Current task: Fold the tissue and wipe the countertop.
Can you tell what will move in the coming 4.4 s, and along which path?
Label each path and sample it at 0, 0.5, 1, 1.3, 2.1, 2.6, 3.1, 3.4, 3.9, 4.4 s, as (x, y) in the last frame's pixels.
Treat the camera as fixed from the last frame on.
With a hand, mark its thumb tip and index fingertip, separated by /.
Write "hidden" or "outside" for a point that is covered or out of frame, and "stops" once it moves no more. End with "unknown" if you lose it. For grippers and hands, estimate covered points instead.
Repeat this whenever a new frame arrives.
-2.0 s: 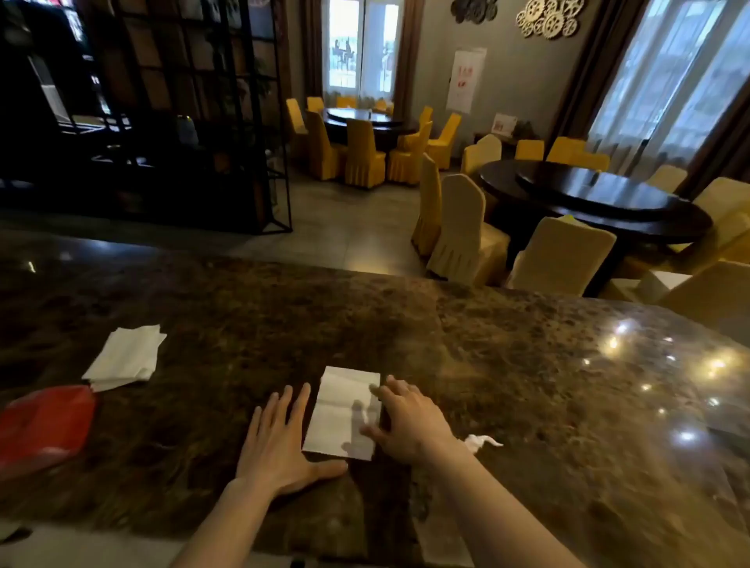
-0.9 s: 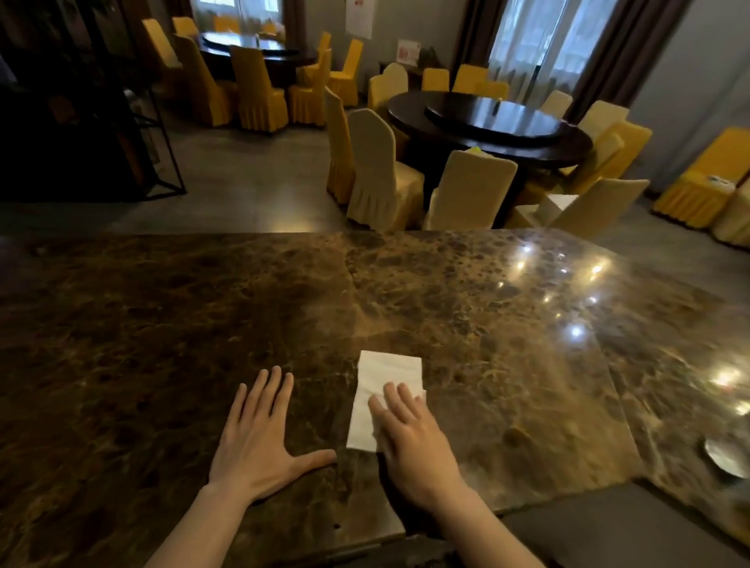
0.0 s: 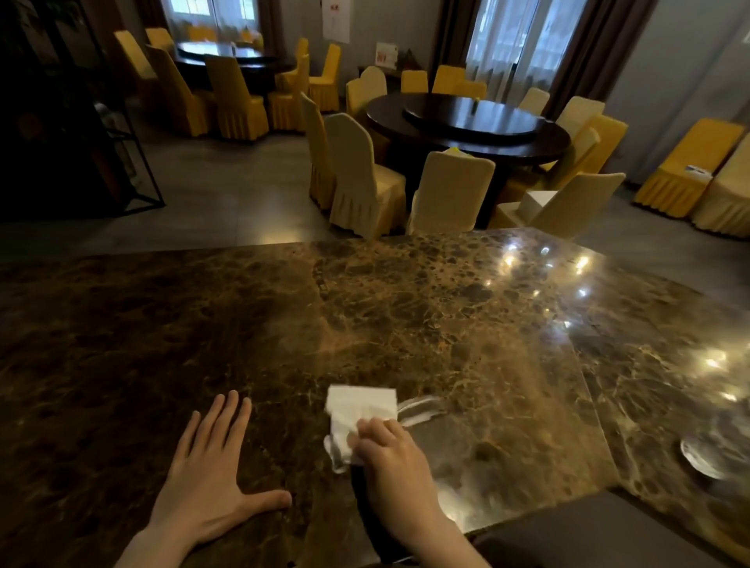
white paper tissue: (359, 412) (419, 381) (423, 384) (357, 424) (412, 401) (392, 430) (334, 432) (317, 437) (330, 442) (419, 419)
left hand: (294, 489)/(238, 391) (295, 488)/(238, 391) (294, 488)/(238, 391) (295, 487)/(238, 391) (295, 484)/(238, 390) (262, 505)/(206, 411) (263, 500)/(214, 413) (263, 503)/(212, 417) (261, 509)/(210, 416) (260, 510)/(209, 416)
right hand: (355, 465)/(342, 452) (426, 405)/(419, 401) (425, 407)/(423, 383) (364, 469)/(347, 446) (401, 458)/(392, 421) (395, 482)/(373, 458) (341, 492)/(325, 456) (322, 505)/(306, 466) (335, 506)/(315, 480) (429, 418)/(426, 410)

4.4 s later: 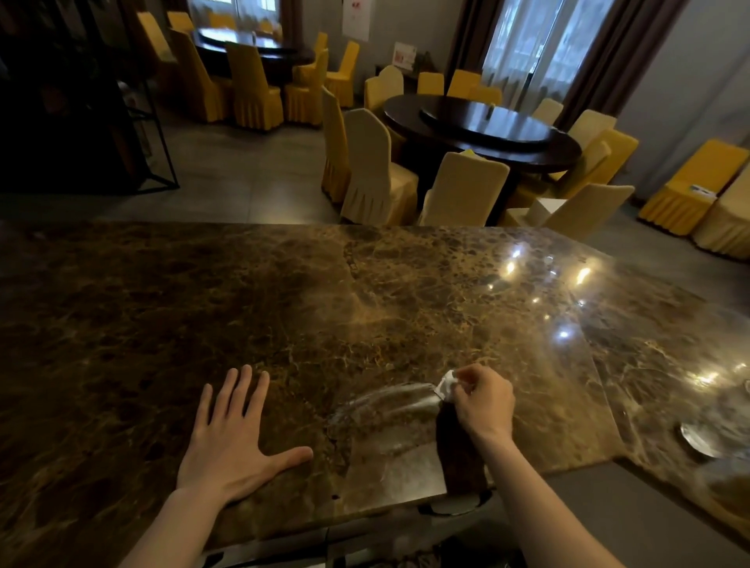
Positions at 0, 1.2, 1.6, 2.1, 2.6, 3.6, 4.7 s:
white paper tissue: (446, 385) (432, 387) (430, 385) (445, 372) (428, 375) (304, 431) (369, 422)
right hand: (456, 385)/(454, 377) (434, 397)/(428, 392) (441, 392)/(434, 394) (451, 375)/(445, 376) (435, 381)/(428, 381) (308, 455)/(296, 447) (381, 455)/(366, 435)

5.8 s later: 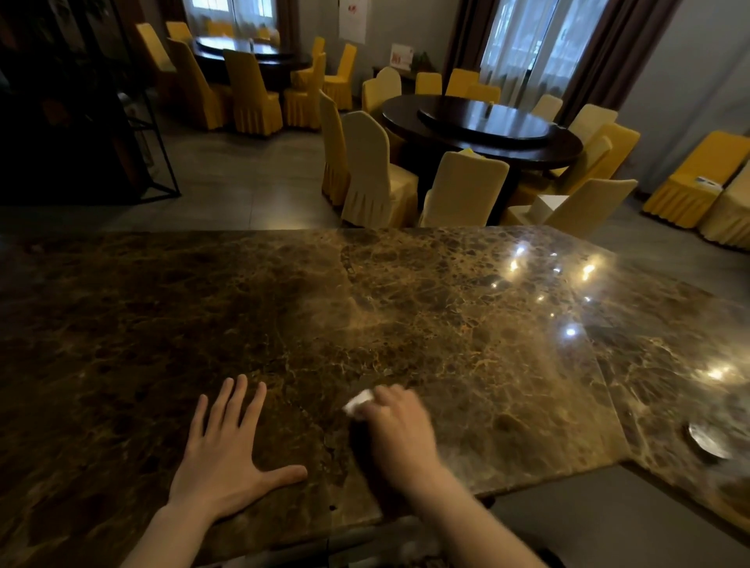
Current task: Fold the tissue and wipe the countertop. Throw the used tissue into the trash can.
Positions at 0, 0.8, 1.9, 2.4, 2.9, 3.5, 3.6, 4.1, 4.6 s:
white paper tissue: (359, 403) (435, 406) (365, 398) (396, 432) outside outside hidden hidden hidden
left hand: (305, 467)/(254, 377) (307, 464)/(254, 376) (306, 464)/(255, 377) (306, 467)/(258, 379) (342, 482)/(283, 404) stops
right hand: (365, 423)/(355, 414) (433, 426)/(427, 425) (366, 408)/(357, 404) (408, 451)/(399, 438) outside outside outside outside (399, 510)/(414, 539)

